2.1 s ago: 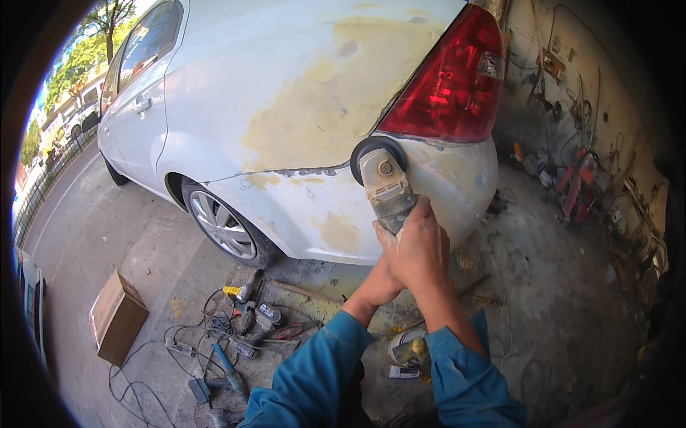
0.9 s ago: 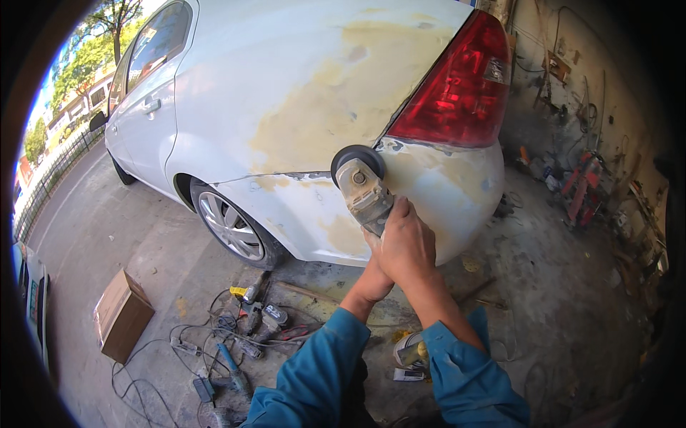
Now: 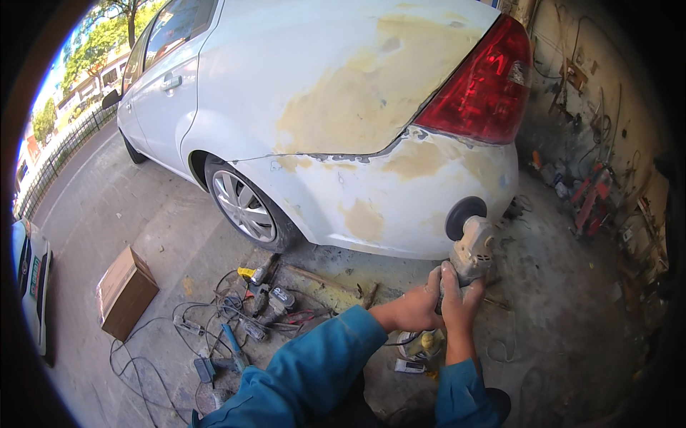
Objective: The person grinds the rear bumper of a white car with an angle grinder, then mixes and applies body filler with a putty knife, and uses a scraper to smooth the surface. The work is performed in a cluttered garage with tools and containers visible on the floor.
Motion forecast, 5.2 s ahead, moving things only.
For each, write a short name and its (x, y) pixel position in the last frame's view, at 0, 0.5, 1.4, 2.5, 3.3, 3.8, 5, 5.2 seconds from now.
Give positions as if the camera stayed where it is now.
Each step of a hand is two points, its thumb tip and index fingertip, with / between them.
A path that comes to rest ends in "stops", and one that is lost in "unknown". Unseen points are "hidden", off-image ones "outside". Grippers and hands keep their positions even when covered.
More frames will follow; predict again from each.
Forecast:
dusty angle grinder: (471, 246) (494, 293) (255, 346) (245, 346) (243, 332) stops
blue utility knife: (232, 339) (232, 339) (232, 339) (232, 339) (232, 323) (196, 260) (374, 179) (372, 179)
left hand: (446, 318)/(444, 267) (449, 326)/(468, 261) (236, 376)/(224, 366) (271, 376)/(250, 372) (234, 330)/(232, 324) (189, 277)/(181, 270) (368, 203)/(366, 168) (362, 199)/(363, 169)
right hand: (446, 268)/(461, 257) (495, 293)/(479, 279) (389, 365)/(389, 370) (388, 376)/(390, 375) (391, 374)/(391, 373) (341, 321)/(341, 319) (371, 179)/(371, 179) (368, 175)/(368, 176)

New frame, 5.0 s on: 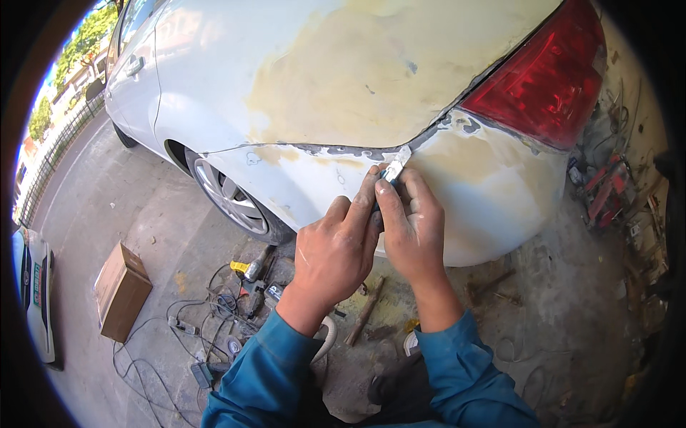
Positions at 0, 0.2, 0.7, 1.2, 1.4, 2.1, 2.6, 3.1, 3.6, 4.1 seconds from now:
blue utility knife: (386, 179) (380, 177) (357, 182) (356, 183) (347, 178) (347, 195) (349, 184) (340, 186) (346, 189) (330, 194)
left hand: (376, 217)/(375, 167) (367, 211)/(370, 166) (354, 199)/(356, 166) (345, 197)/(349, 163) (343, 188)/(344, 161) (341, 207)/(345, 169) (347, 197)/(352, 166) (336, 201)/(335, 163) (340, 206)/(336, 167) (322, 210)/(323, 174)
right hand: (382, 184)/(382, 181) (378, 177)/(376, 176) (372, 164)/(357, 167) (359, 162)/(345, 176) (350, 156)/(344, 173) (355, 164)/(344, 181) (361, 158)/(351, 174) (348, 158)/(337, 178) (348, 163)/(335, 181) (337, 164)/(325, 191)

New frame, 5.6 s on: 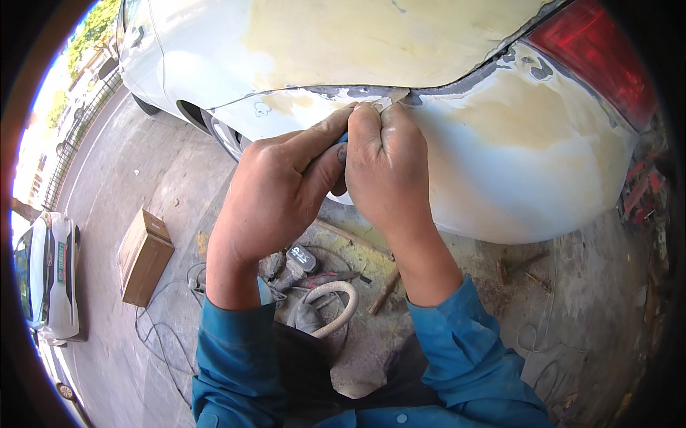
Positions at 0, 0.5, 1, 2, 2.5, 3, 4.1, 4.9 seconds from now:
blue utility knife: (346, 137) (348, 138) (344, 138) (367, 142) (375, 142) (374, 140) (379, 177) (430, 207)
left hand: (344, 154)/(353, 113) (337, 157)/(345, 112) (340, 154)/(348, 112) (366, 160)/(371, 116) (371, 161)/(378, 121) (370, 156)/(379, 115) (340, 132)/(343, 117) (394, 101)/(387, 101)
right hand: (360, 105)/(357, 137) (362, 99)/(349, 133) (363, 101)/(350, 135) (380, 111)/(373, 141) (389, 110)/(380, 135) (392, 104)/(379, 135) (397, 133)/(392, 149) (450, 172)/(437, 178)

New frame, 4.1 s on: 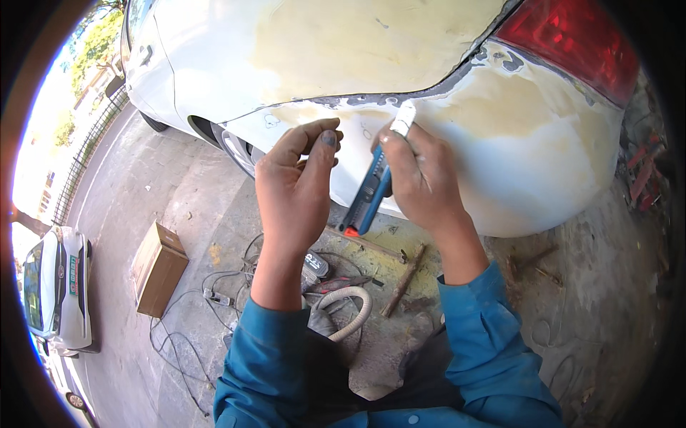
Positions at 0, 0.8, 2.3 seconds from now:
blue utility knife: (378, 173) (427, 198) (411, 194)
left hand: (341, 135)/(344, 123) (388, 106)/(382, 106) (277, 112)/(293, 143)
right hand: (392, 133)/(389, 148) (442, 165)/(433, 172) (430, 150)/(418, 162)

